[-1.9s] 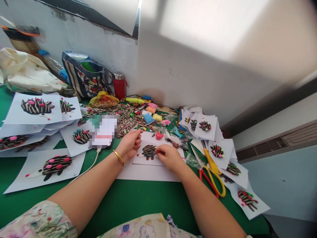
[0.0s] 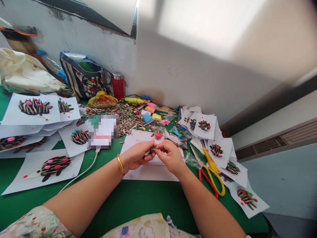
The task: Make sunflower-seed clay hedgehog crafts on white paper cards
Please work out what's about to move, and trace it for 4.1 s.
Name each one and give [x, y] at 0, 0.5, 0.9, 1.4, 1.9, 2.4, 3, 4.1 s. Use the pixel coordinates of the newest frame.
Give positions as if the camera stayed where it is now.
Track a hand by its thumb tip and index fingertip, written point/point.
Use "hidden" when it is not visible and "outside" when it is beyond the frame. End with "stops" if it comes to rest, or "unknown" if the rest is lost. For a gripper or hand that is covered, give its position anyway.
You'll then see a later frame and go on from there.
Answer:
handful of sunflower seeds: [149, 153] [150, 154] [148, 150] [145, 145] [142, 141] [145, 147] [150, 154] hidden
left hand: [157, 140]/[158, 150] [159, 144]/[155, 149] [150, 135]/[151, 137] [147, 134]/[149, 136] [145, 132]/[149, 136] [149, 136]/[156, 142] [160, 146]/[156, 152] [149, 135]/[151, 136]
right hand: [157, 150]/[155, 152] [156, 149]/[154, 145] [159, 150]/[156, 150] [157, 152]/[154, 154] [156, 153]/[154, 154] [159, 147]/[155, 146] [161, 147]/[159, 148] [161, 150]/[157, 151]

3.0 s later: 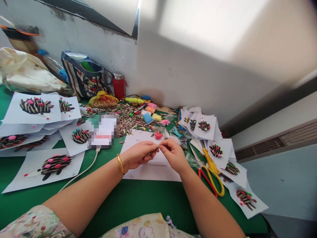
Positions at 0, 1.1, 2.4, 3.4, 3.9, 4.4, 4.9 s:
handful of sunflower seeds: [150, 154] hidden hidden [133, 134] hidden hidden hidden
left hand: [160, 145]/[156, 152] [149, 135]/[151, 136] [147, 134]/[147, 135] [135, 126]/[136, 127] [141, 111]/[141, 116] [155, 126]/[153, 124] [157, 131]/[153, 129]

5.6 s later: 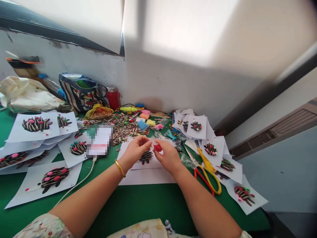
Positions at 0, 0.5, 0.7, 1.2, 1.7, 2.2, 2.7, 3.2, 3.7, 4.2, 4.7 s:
red clay in clear plastic wrapper: [157, 147] [155, 149] [155, 149] [154, 149] [152, 149] [154, 150] [154, 150] [155, 151] [153, 150] stops
left hand: [152, 142]/[149, 142] [149, 145]/[149, 145] [150, 151]/[148, 147] [146, 146]/[151, 146] [149, 150]/[153, 149] [147, 151]/[152, 148] [150, 150]/[151, 149] [152, 152]/[152, 155] [151, 150]/[152, 152] [150, 151]/[149, 152] [150, 151]/[152, 150]
right hand: [155, 150]/[154, 142] [153, 151]/[151, 149] [152, 152]/[150, 147] [155, 146]/[151, 147] [153, 151]/[152, 153] [155, 148]/[153, 147] [151, 154]/[151, 149] [153, 152]/[152, 153] [152, 150]/[154, 150] stops

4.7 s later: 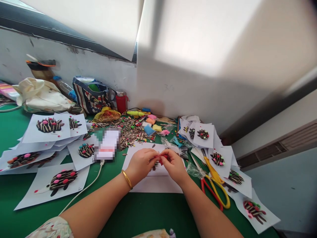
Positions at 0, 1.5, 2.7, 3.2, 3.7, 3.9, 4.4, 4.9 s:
red clay in clear plastic wrapper: [161, 159] [166, 146] [161, 148] stops
small red clay ball: hidden [150, 143] [160, 158] [161, 154] [164, 157] [165, 157] [164, 154] [160, 153]
left hand: [159, 157]/[160, 157] [151, 143]/[149, 143] [163, 156]/[158, 162] [160, 153]/[159, 156] [157, 150]/[154, 155] [158, 150]/[158, 149] [158, 151]/[158, 148] [153, 147]/[154, 144]
right hand: [162, 157]/[161, 157] [168, 148]/[168, 145] [163, 159]/[159, 159] [166, 156]/[162, 153] [165, 155]/[163, 155] [166, 154]/[165, 155] [165, 155]/[164, 152] [164, 158]/[160, 154]

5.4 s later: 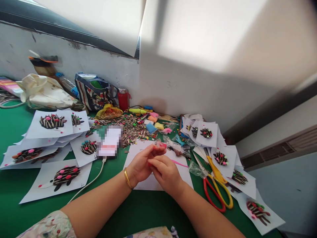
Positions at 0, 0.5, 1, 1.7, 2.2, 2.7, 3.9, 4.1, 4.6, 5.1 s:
small red clay piece: [155, 145] [150, 144] [146, 141] [147, 142] [146, 139] [147, 142] hidden hidden hidden [146, 141]
left hand: [155, 145]/[159, 148] [152, 143]/[154, 146] [146, 139]/[147, 143] [146, 140]/[146, 143] [144, 139]/[145, 142] [146, 140]/[147, 144] [153, 146]/[159, 145] [153, 146]/[160, 145] [152, 144]/[159, 145] [144, 140]/[147, 142]
right hand: [153, 166]/[147, 162] [151, 168]/[144, 163] [142, 179]/[143, 156] [142, 184]/[142, 158] [147, 175]/[144, 161] [145, 179]/[142, 162] [160, 164]/[153, 158] [154, 170]/[148, 166] [153, 165]/[148, 161] [162, 156]/[159, 155]

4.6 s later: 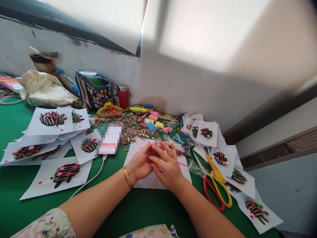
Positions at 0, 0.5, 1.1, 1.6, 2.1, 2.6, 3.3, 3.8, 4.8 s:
small red clay ball: hidden [160, 156] [153, 157] [152, 156] [153, 156] [152, 156] hidden hidden hidden
small red clay piece: hidden [146, 139] [142, 137] [142, 138] [142, 139] [143, 137] [161, 155] hidden hidden
left hand: [152, 143]/[159, 143] [145, 138]/[147, 140] [140, 136]/[142, 138] [141, 137]/[142, 138] [141, 137]/[143, 138] [142, 137]/[144, 137] [163, 154]/[162, 159] [134, 135]/[151, 135] [135, 135]/[151, 136]
right hand: [153, 164]/[149, 159] [162, 155]/[160, 153] [155, 156]/[154, 157] [155, 156]/[153, 157] [155, 156]/[152, 157] [155, 157]/[153, 158] [163, 156]/[160, 155] [144, 174]/[137, 167] [153, 167]/[143, 155]

